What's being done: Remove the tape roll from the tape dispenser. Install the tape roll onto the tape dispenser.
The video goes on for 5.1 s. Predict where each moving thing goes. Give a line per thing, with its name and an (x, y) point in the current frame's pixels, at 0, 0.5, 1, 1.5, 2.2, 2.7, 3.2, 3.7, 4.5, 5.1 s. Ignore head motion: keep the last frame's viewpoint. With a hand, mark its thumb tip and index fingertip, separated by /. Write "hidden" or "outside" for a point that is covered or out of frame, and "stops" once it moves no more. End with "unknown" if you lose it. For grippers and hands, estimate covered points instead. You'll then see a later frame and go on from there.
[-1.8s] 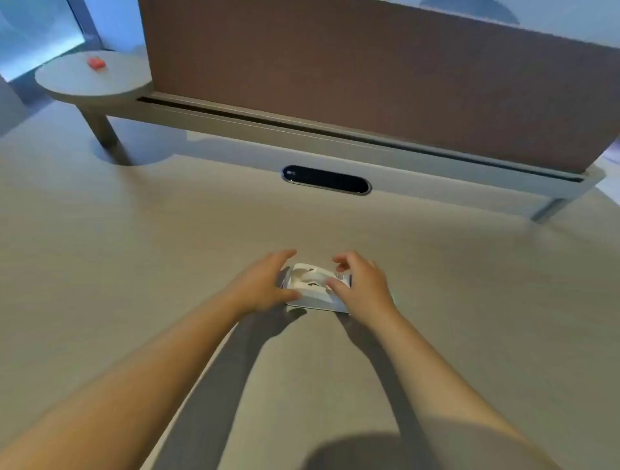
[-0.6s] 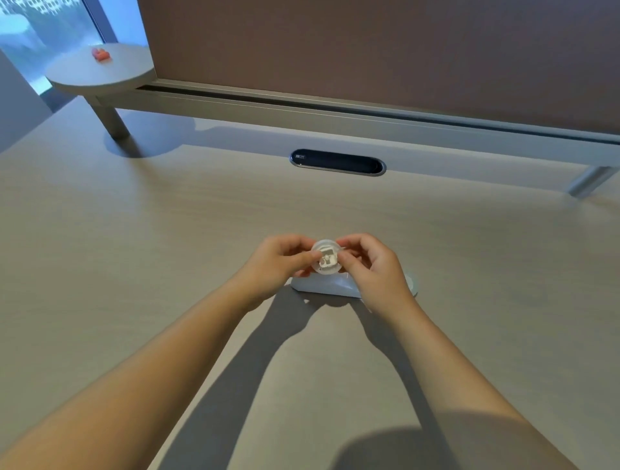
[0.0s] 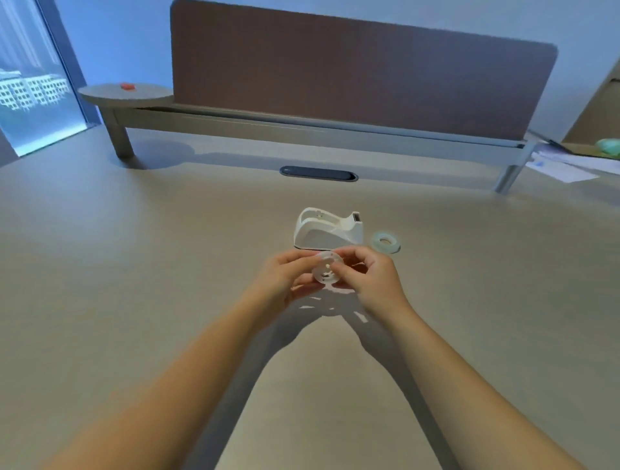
white empty tape roll: (327, 268) (362, 285) (368, 276) stops
small white plastic spindle: (328, 269) (324, 267) (363, 263) (435, 262) (430, 257) (366, 251) (356, 253) (355, 254) stops
pale blue translucent tape roll: (386, 241) (386, 241) (386, 241) (392, 241) (390, 240) (344, 255) (347, 256) (346, 256) (355, 258) (355, 256)
left hand: (325, 254)/(334, 256) (329, 260)/(326, 260) (360, 253)/(363, 259) (399, 237)/(397, 225) (395, 229)/(399, 240) (342, 241)/(355, 245) (346, 245)/(360, 254) (346, 245)/(356, 256) (360, 253)/(359, 250) (356, 251)/(354, 249)
right hand: (326, 257)/(322, 254) (366, 273)/(369, 274) (358, 265)/(358, 247) (429, 259)/(436, 255) (427, 252)/(436, 249) (362, 250)/(365, 237) (350, 252)/(355, 244) (350, 252)/(355, 246) (358, 241)/(361, 250) (359, 242)/(357, 248)

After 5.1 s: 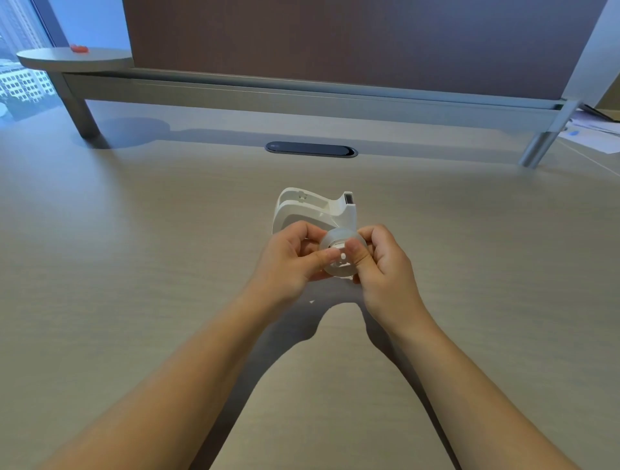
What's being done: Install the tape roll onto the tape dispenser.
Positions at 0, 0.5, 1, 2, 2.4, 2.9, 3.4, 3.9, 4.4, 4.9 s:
small white plastic spindle: (341, 255) (341, 256) (324, 246) (304, 197) (306, 203) stops
pale blue translucent tape roll: (342, 251) (341, 252) (326, 238) (305, 189) (309, 195) (309, 195) (308, 197) (303, 197) stops
left hand: (342, 245)/(339, 242) (343, 246)/(340, 241) (320, 237)/(333, 221) (298, 176)/(302, 175) (300, 186)/(302, 187) (298, 185)/(304, 187) (292, 184)/(292, 181) (300, 205)/(292, 182) stops
right hand: (346, 233)/(343, 241) (342, 234)/(345, 246) (327, 248)/(331, 238) (313, 215)/(319, 191) (313, 215)/(319, 190) (313, 216)/(319, 193) (326, 180)/(313, 189) (323, 183)/(319, 199) (327, 184)/(325, 201) (336, 181)/(326, 175)

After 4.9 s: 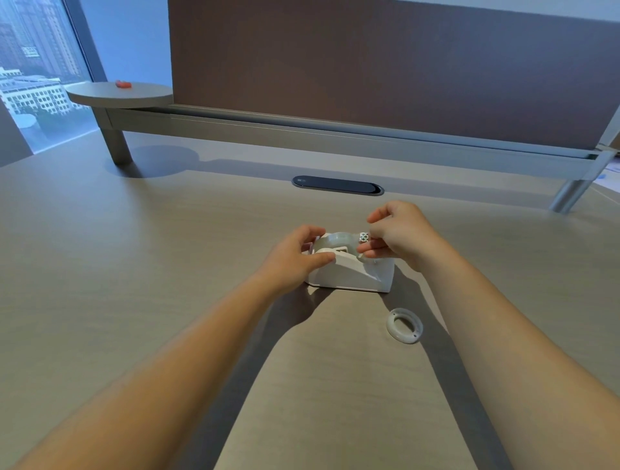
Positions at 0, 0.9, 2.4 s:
right hand: (374, 229)/(364, 223) (382, 226)/(384, 239) (387, 262)/(391, 261)

